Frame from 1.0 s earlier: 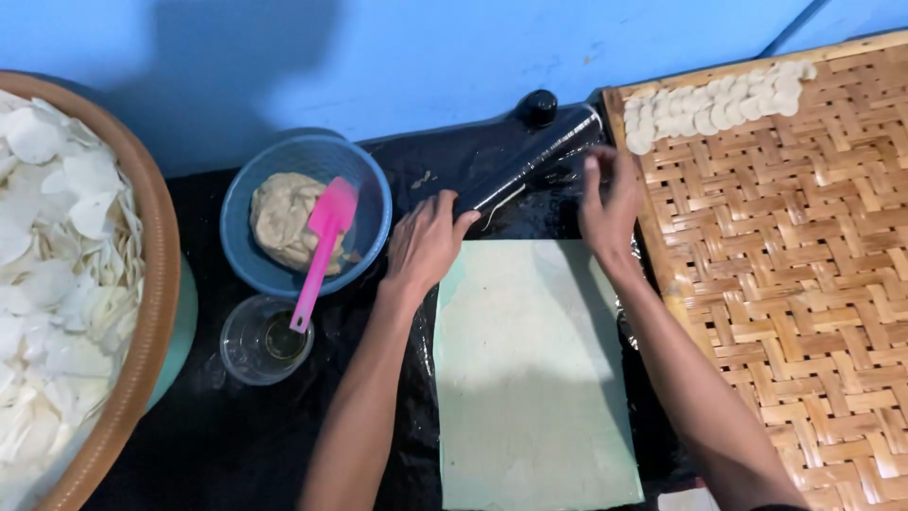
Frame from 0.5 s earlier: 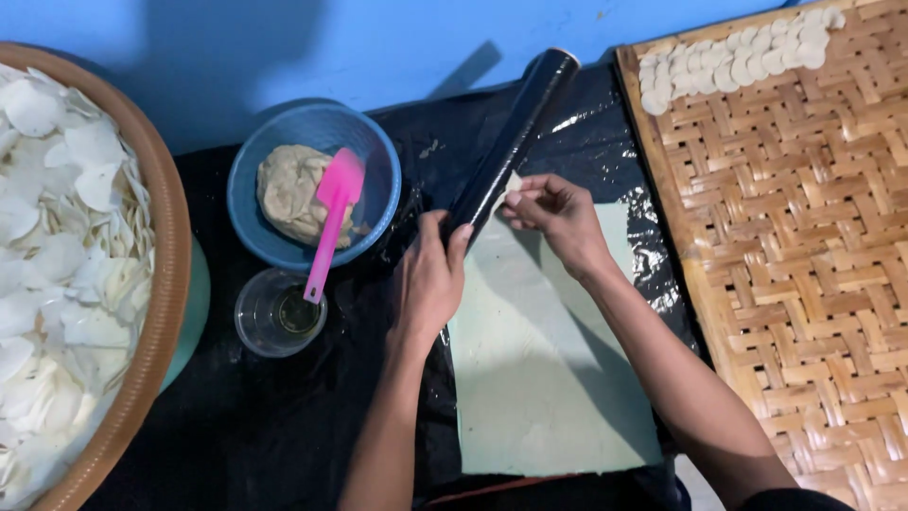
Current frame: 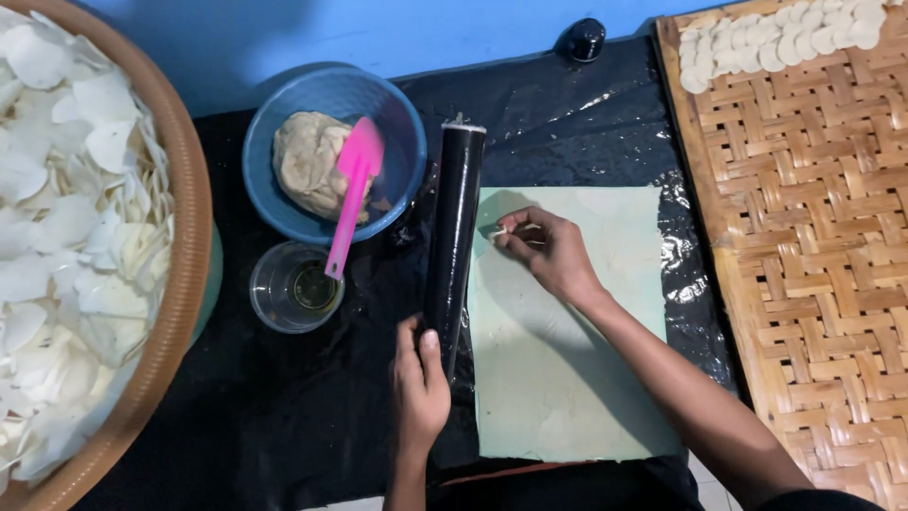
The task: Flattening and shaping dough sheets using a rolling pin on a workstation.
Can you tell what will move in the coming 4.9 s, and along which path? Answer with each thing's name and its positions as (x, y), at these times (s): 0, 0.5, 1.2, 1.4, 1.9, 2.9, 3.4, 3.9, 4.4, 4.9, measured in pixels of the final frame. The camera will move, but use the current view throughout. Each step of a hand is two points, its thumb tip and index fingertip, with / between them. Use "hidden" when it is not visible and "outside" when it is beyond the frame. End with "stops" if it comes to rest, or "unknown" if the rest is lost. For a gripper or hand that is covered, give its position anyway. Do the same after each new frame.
black rolling pin: (451, 248) (439, 243) (482, 246) (517, 264) (514, 240) (524, 245) (523, 244) (527, 260) (516, 225) (520, 190)
small piece of dough: (497, 233) (480, 249) (503, 249) (503, 249) (503, 249) (503, 249) (503, 249) (503, 249) hidden hidden
pale green mat: (572, 324) (572, 324) (607, 330) (600, 324) stops
left hand: (427, 333)/(428, 320) (478, 333)/(445, 322) (494, 332)/(468, 331) (478, 314)/(445, 279) (488, 268)/(467, 213) (503, 279)/(489, 224) (512, 244)/(465, 202) (520, 290)/(479, 240) (498, 180)/(451, 142) (496, 220)/(462, 196)
right hand: (507, 244)/(502, 229) (493, 264)/(489, 237) (627, 199)/(674, 154) (598, 218)/(625, 172) (531, 232)/(535, 184) (547, 234)/(561, 182) (536, 215)/(552, 164) (544, 254)/(558, 200) (529, 147)/(537, 107) (557, 125)/(549, 114)

